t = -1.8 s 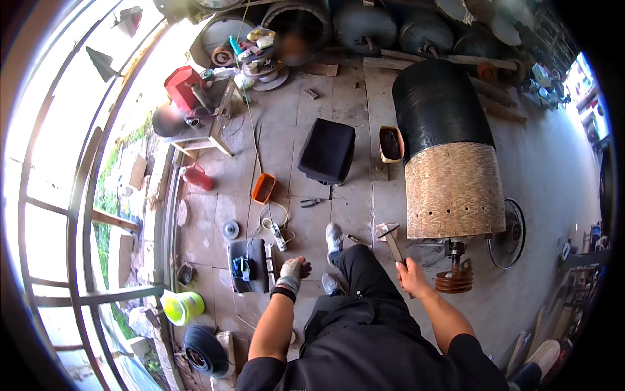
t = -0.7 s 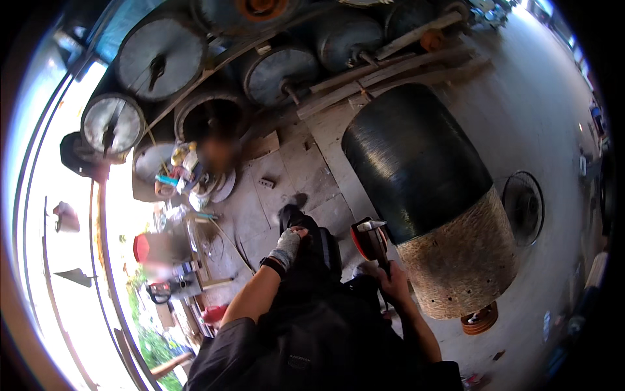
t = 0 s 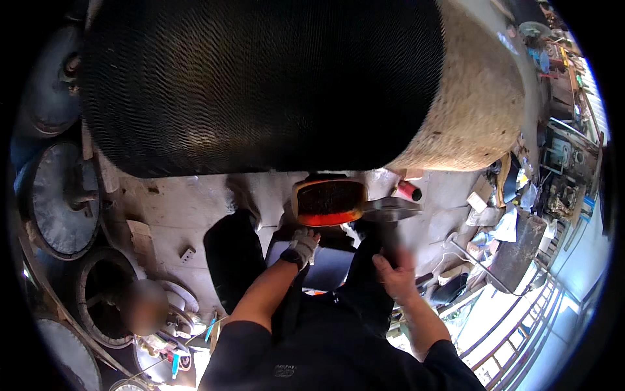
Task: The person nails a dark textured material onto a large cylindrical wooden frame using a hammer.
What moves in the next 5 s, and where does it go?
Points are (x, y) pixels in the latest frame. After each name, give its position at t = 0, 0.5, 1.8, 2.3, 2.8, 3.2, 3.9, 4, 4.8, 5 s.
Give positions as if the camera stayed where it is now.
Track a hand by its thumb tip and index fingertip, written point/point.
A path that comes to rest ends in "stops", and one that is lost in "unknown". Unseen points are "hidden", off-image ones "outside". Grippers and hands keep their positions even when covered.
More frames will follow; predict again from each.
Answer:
steel-headed hammer: (390, 221) (401, 215) (385, 191) (415, 216) (395, 197) (364, 164) (348, 154) (352, 159) (410, 168) (402, 157)
left hand: (314, 241)/(313, 239) (315, 222)/(313, 220) (322, 199)/(317, 197) (331, 229)/(327, 225) (318, 202)/(318, 193) (311, 207)/(310, 200) (316, 210)/(315, 205) (320, 210)/(316, 205) (331, 206)/(333, 198) (329, 207)/(331, 200)
right hand: (376, 255)/(381, 259) (384, 229)/(387, 228) (375, 216)/(382, 209) (395, 239)/(404, 226) (407, 219)/(411, 216) (378, 180)/(377, 177) (364, 174)/(363, 173) (369, 180)/(369, 178) (398, 199)/(404, 193) (395, 191)/(403, 186)

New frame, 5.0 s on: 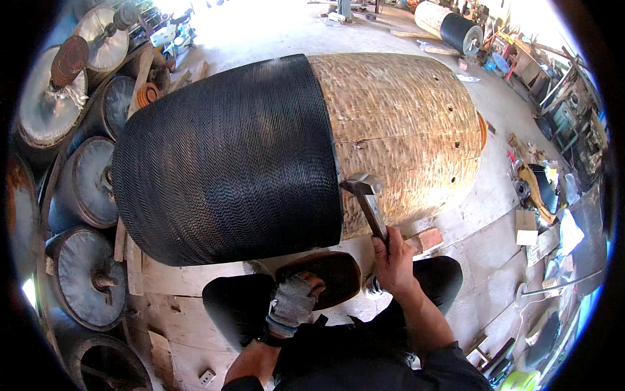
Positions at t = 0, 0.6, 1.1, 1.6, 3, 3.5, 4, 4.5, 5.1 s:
steel-headed hammer: (367, 201) (371, 201) (378, 213) (333, 279) (368, 290) (368, 290) (368, 290) (368, 290) (341, 289)
large wooden cylinder half covered in dark textured material: (305, 154) (305, 154) (312, 160) (328, 162) (373, 166) (373, 166) (373, 166) (373, 166) (310, 152)
perforated red brick: (429, 239) (429, 239) (429, 239) (429, 239) (421, 224) (418, 226) (418, 225) (421, 227) (424, 239)
left hand: (322, 291)/(322, 282) (296, 220)/(300, 204) (262, 170)/(263, 152) (255, 158)/(256, 148) (242, 154)/(239, 145) (241, 157)/(239, 147) (240, 158)/(237, 148) (245, 157)/(245, 146) (259, 161)/(262, 147)
right hand: (376, 240)/(383, 232) (375, 236)/(380, 233) (373, 249)/(382, 240) (357, 297)/(359, 283) (406, 237)/(432, 220) (409, 238)/(430, 220) (410, 236)/(430, 218) (413, 239)/(436, 219) (366, 306)/(366, 287)

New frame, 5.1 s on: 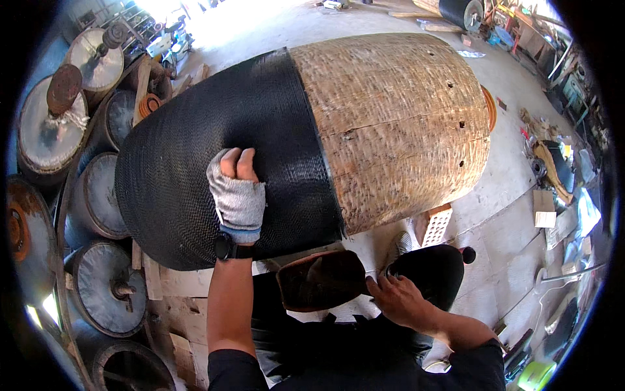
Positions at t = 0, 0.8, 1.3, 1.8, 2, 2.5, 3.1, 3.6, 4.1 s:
steel-headed hammer: (347, 285) (377, 189) (406, 205) (377, 187) (393, 193) (383, 203) (379, 221) stops
large wooden cylinder half covered in dark textured material: (303, 147) (292, 150) (292, 150) (292, 150) (292, 150) (311, 159) stops
left hand: (249, 163)/(249, 149) (253, 167)/(251, 148) (252, 167)/(251, 149) (253, 168)/(255, 148) (253, 165)/(255, 145) (247, 158)/(246, 142) (330, 216)/(334, 196) (338, 219)/(331, 186) (344, 212)/(323, 181)
right hand: (374, 302)/(372, 283) (382, 230)/(388, 216) (383, 235)/(393, 222) (383, 225)/(388, 215) (384, 226)/(393, 219) (376, 238)/(369, 248) (380, 255)/(382, 261) (380, 257)/(388, 253) (385, 255)/(393, 245)

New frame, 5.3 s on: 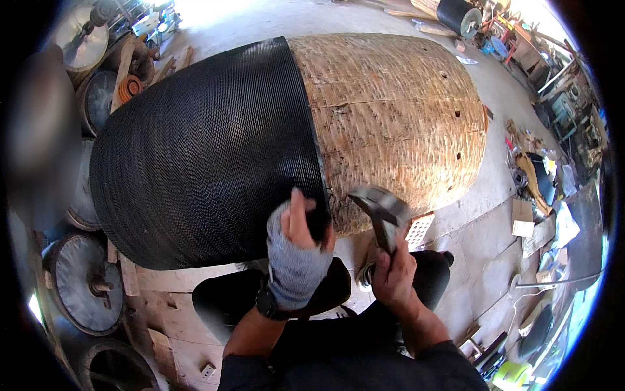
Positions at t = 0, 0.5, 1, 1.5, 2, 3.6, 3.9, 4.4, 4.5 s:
steel-headed hammer: (382, 217) (359, 204) (401, 225) (404, 218) (376, 211) (357, 227) (354, 232) (365, 231) (364, 231)
large wooden cylinder half covered in dark textured material: (293, 145) (293, 145) (293, 145) (293, 145) (293, 145) (294, 157) stops
left hand: (325, 228)/(297, 188) (327, 290)/(321, 282) (325, 287)/(324, 282) (330, 290)/(327, 284) (326, 267)/(324, 259) (250, 171)/(250, 157) (290, 206)/(295, 195) (325, 226)/(323, 203) (325, 227)/(322, 200)
right hand: (373, 251)/(385, 238) (368, 247)/(372, 236) (387, 260)/(386, 257) (380, 245)/(383, 245) (379, 247)/(382, 242) (363, 255)/(373, 250) (354, 268)/(356, 270) (366, 266)/(374, 261) (366, 266)/(375, 258)

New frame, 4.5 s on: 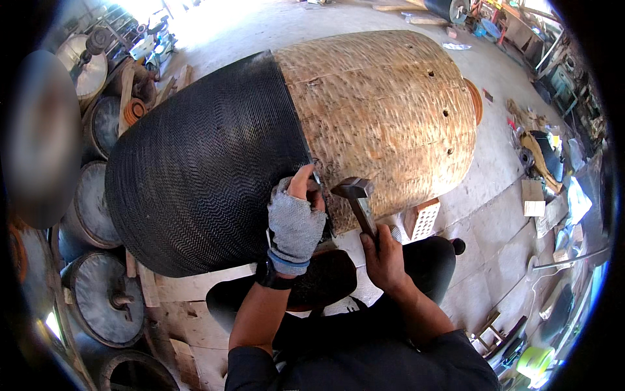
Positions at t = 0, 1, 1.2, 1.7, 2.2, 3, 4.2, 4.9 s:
steel-headed hammer: (358, 202) (362, 202) (357, 193) (392, 211) (386, 202) (374, 203) (365, 223) (361, 226)
left hand: (315, 197)/(307, 168) (344, 265)/(337, 243) (345, 279)/(342, 265) (344, 275)/(340, 267) (260, 178)/(257, 164) (255, 175)/(254, 154) (330, 227)/(325, 201) (333, 223)/(319, 191)
right hand: (364, 238)/(372, 231) (370, 237)/(377, 228) (369, 229)/(373, 221) (382, 245)/(384, 244) (376, 230)/(382, 227) (376, 236)/(378, 225) (372, 255)/(379, 253) (371, 256)/(377, 249)

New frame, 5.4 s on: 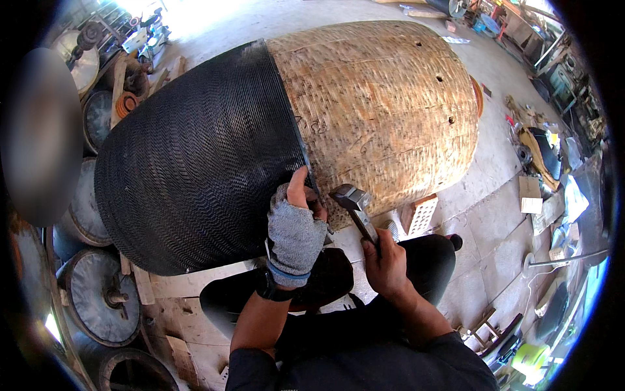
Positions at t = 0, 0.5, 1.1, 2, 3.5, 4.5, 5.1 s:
steel-headed hammer: (355, 209) (348, 208) (352, 209) (360, 204) (362, 213) (367, 218) (357, 217)
left hand: (317, 209)/(301, 171) (326, 206)/(302, 162) (336, 262)/(328, 235) (335, 281)/(333, 272) (331, 280)/(332, 263) (249, 181)/(247, 164) (237, 158)/(234, 144)
right hand: (364, 244)/(373, 235) (362, 242)/(368, 232) (366, 242)/(375, 230) (374, 235)/(376, 229) (370, 248)/(374, 243) (372, 247)/(374, 235) (361, 247)/(357, 257)

